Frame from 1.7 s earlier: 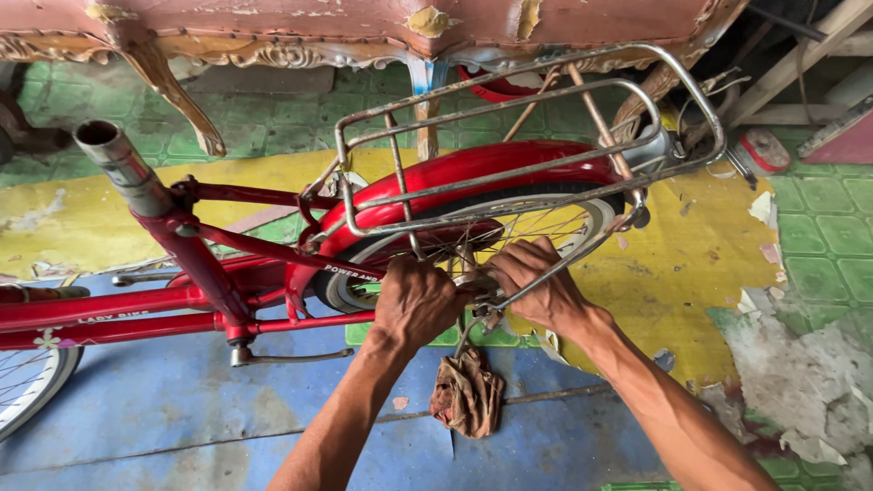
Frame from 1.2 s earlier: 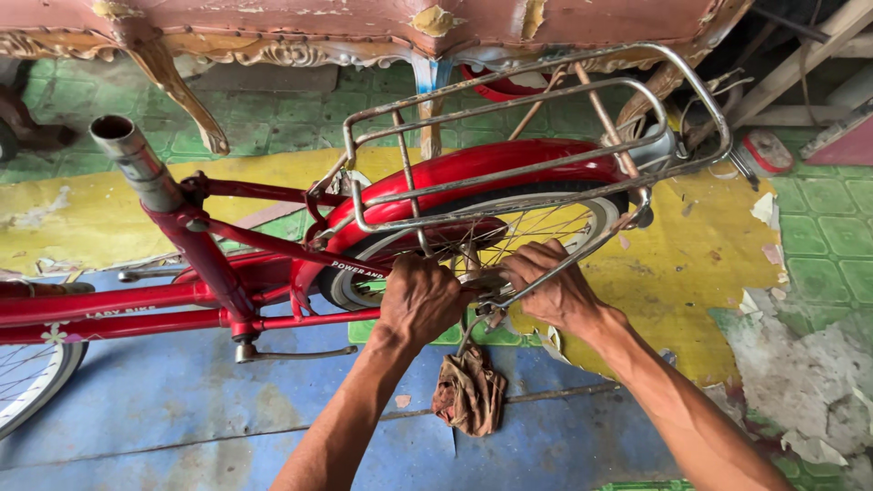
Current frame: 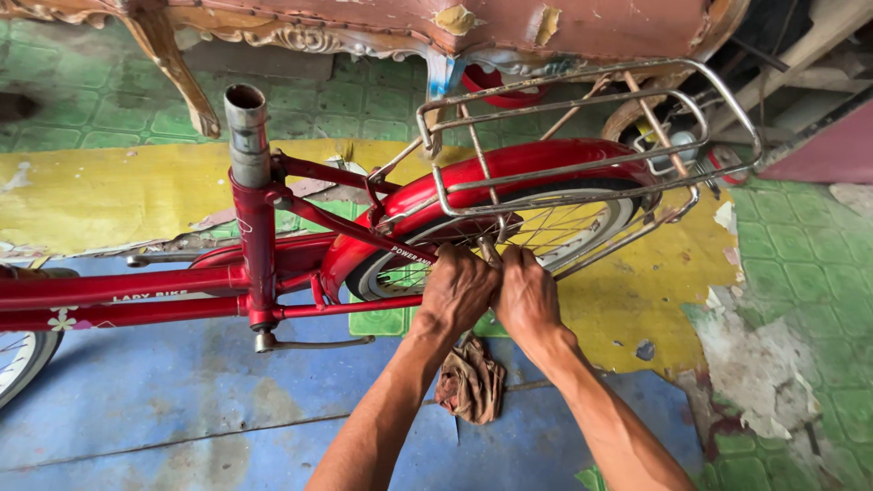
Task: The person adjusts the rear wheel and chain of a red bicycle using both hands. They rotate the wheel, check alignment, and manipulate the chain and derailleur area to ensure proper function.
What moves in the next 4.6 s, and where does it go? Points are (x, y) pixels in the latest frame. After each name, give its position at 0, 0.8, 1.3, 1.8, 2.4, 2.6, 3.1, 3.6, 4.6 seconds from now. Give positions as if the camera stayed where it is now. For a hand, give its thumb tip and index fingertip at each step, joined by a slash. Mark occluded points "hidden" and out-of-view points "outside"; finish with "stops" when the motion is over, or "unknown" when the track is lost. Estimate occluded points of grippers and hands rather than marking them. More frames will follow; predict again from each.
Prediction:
red bicycle: (357, 243) (373, 253) (366, 251) (371, 256) (376, 251) (372, 251) (376, 252) stops
left hand: (477, 277)/(470, 283) (482, 292)/(476, 297) (481, 299)/(488, 284) (481, 479)/(479, 427) outside/(486, 436) (467, 431)/(489, 374) (461, 287)/(459, 265) stops
right hand: (510, 274)/(508, 264) (516, 282)/(509, 263) (505, 291)/(497, 257) (523, 278)/(520, 273) (528, 273)/(506, 253) (523, 277)/(500, 256) (521, 284)/(506, 263) stops

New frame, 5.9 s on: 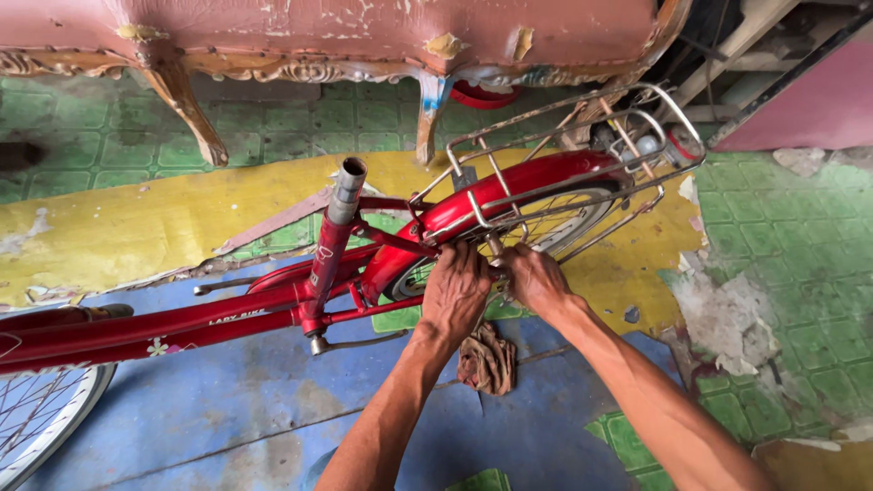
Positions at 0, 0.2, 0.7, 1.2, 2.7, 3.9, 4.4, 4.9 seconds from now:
red bicycle: (396, 255) (393, 255) (391, 256) (392, 256) (393, 254) (340, 262) (328, 273) (335, 264)
left hand: (477, 280)/(471, 261) (475, 283)/(470, 261) (473, 283)/(467, 260) (473, 280)/(468, 260) (473, 281)/(470, 261) (448, 291)/(462, 266) stops
right hand: (520, 272)/(498, 246) (524, 260)/(502, 248) (521, 261)/(507, 249) (518, 259)/(509, 253) (549, 289)/(548, 288) (492, 266)/(492, 262) (481, 270)/(485, 265) (495, 261)/(498, 260)

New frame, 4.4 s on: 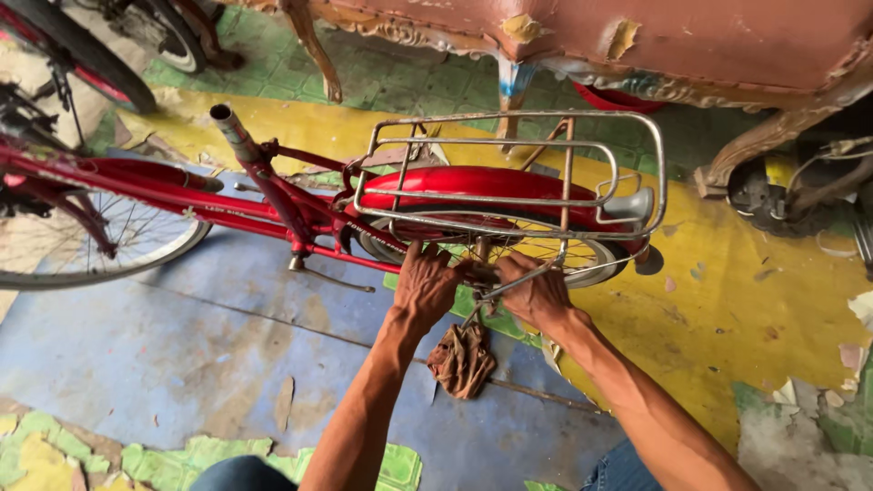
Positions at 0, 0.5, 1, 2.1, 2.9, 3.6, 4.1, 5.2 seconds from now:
red bicycle: (349, 215) (361, 211) (367, 213) (364, 215) (369, 210) (369, 208) (349, 201) (351, 206)
left hand: (446, 271)/(469, 265) (453, 275)/(479, 263) (466, 274)/(485, 266) (473, 271)/(485, 260) (466, 270)/(484, 258) (460, 270)/(479, 263) (439, 266)/(467, 258) (447, 270)/(474, 255)
right hand: (499, 276)/(505, 273) (512, 273)/(515, 273) (527, 294)/(531, 281) (529, 273)/(523, 268) (534, 273)/(530, 270) (532, 272)/(527, 264) (516, 288)/(516, 277) (514, 276)/(516, 266)

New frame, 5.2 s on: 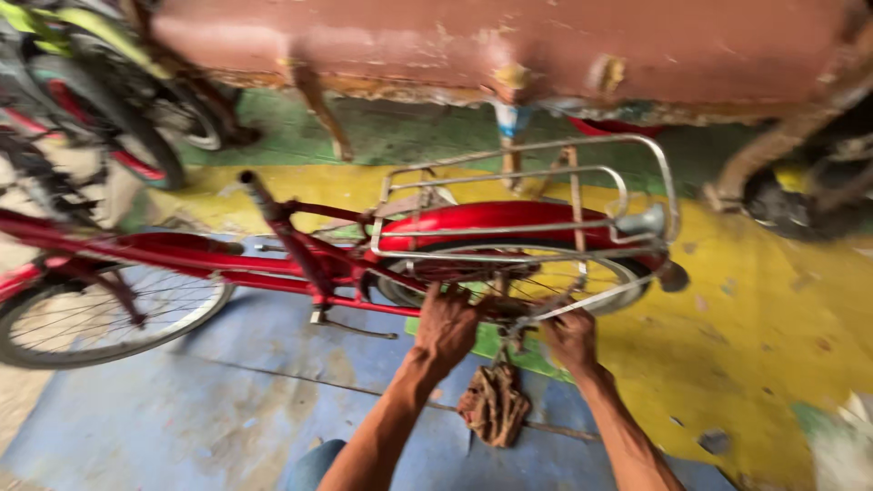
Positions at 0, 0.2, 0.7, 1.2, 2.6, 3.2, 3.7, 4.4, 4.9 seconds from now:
red bicycle: (368, 256) (362, 254) (359, 254) (354, 249) (363, 251) (359, 252) (374, 252) (384, 262) (387, 260)
left hand: (468, 310)/(495, 293) (463, 312)/(490, 296) (462, 308)/(489, 301) (458, 308)/(483, 294) (463, 306)/(490, 292) (462, 306)/(490, 292) (468, 310)/(496, 299) (494, 309)/(512, 299) (501, 306)/(516, 301)
right hand: (537, 310)/(538, 300) (537, 313)/(532, 304) (533, 310)/(529, 303) (526, 307)/(525, 299) (537, 307)/(533, 300) (533, 309)/(531, 297) (567, 337)/(566, 326) (555, 302)/(548, 296) (554, 300)/(552, 301)

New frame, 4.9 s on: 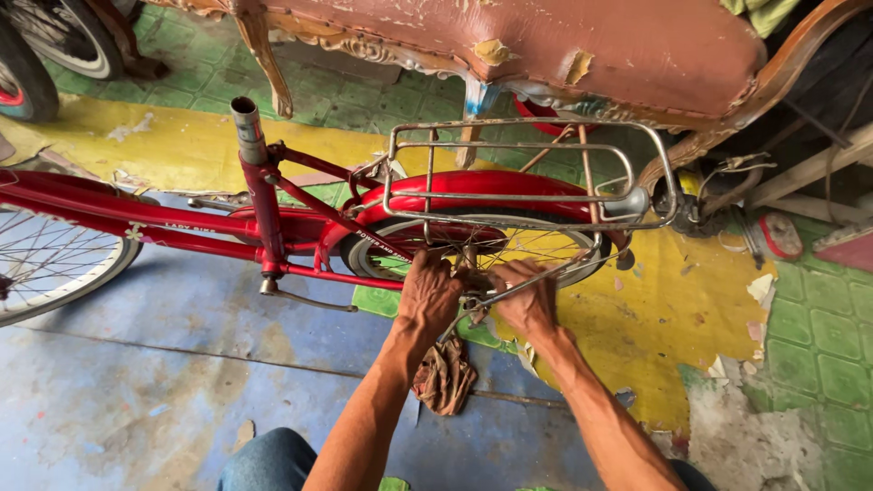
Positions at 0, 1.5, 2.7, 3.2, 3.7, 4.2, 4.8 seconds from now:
red bicycle: (337, 229) (340, 228) (333, 219) (311, 207) (294, 207) stops
left hand: (455, 281)/(467, 277) (458, 284)/(467, 278) (432, 280)/(453, 266) (433, 281)/(427, 270) (421, 286)/(416, 273) (424, 287)/(418, 274) (428, 282)/(424, 273)
right hand: (502, 276)/(500, 278) (507, 277)/(505, 275) (513, 284)/(507, 275) (496, 289)/(497, 281) (468, 274)/(466, 269) (469, 276)/(464, 271) (476, 279)/(473, 267)

